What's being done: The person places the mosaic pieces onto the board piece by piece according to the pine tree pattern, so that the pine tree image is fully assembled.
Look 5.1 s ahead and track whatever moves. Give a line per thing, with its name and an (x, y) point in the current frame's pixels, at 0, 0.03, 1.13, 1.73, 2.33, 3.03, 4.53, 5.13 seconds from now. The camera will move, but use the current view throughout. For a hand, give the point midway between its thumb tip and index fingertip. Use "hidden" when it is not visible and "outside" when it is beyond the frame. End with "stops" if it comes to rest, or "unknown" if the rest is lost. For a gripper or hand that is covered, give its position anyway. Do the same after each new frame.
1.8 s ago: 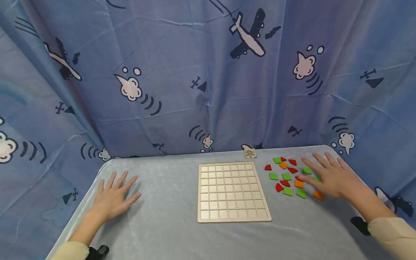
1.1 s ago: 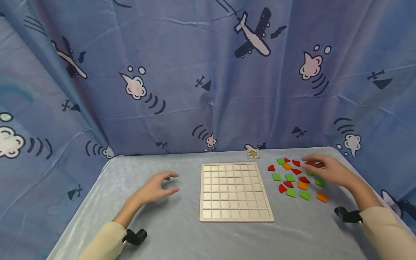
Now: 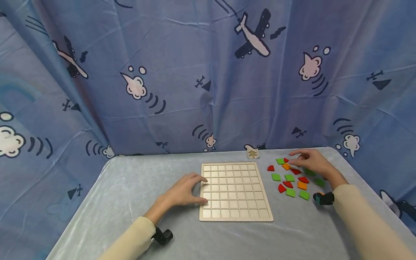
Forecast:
small red triangle piece: (286, 160) (286, 160) (286, 160) (286, 160) (286, 160) (286, 159) (286, 160) (267, 164)
right hand: (295, 159) (295, 159) (291, 159) (290, 160) (290, 159) (291, 160) (292, 160) (274, 164)

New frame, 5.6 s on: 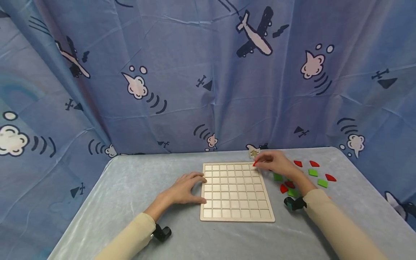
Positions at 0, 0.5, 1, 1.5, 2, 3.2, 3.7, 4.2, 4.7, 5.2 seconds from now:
small red triangle piece: (255, 164) (239, 165) (233, 166) (230, 167) stops
right hand: (261, 163) (246, 163) (240, 164) (236, 164) (236, 166) (265, 159) (277, 160) (278, 166) stops

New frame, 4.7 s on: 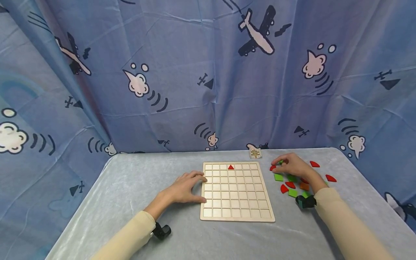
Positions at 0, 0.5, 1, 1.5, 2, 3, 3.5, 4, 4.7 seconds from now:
red quarter-circle piece: (273, 168) (273, 167) (273, 167) (271, 164) (264, 165) (248, 167) (237, 169) (228, 171) (224, 173)
right hand: (278, 168) (279, 168) (279, 168) (276, 164) (271, 165) (255, 164) (244, 165) (236, 167) (232, 170)

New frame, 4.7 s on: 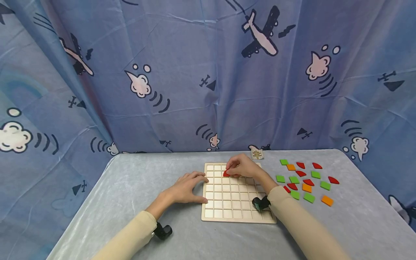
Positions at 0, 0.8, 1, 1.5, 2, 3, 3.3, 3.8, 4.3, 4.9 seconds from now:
right hand: (233, 171) (233, 171) (233, 172) (233, 172) (235, 171) (272, 170) (282, 172) (288, 174) (286, 176) (284, 179)

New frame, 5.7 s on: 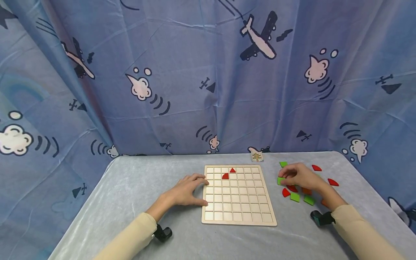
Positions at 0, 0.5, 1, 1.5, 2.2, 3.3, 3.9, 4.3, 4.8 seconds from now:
green square piece: (281, 181) (282, 179) (279, 175) (272, 175) (258, 176) (237, 176) (234, 176) stops
right hand: (286, 180) (286, 176) (285, 173) (277, 172) (263, 171) (243, 172) stops

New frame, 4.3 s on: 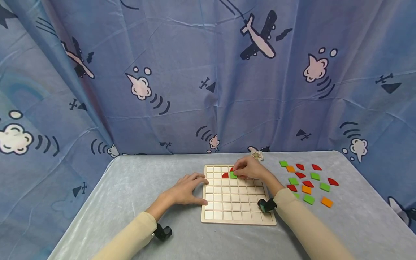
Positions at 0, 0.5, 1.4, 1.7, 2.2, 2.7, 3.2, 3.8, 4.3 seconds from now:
right hand: (240, 172) (240, 172) (258, 171) (269, 171) (283, 174) (292, 183) (292, 188) stops

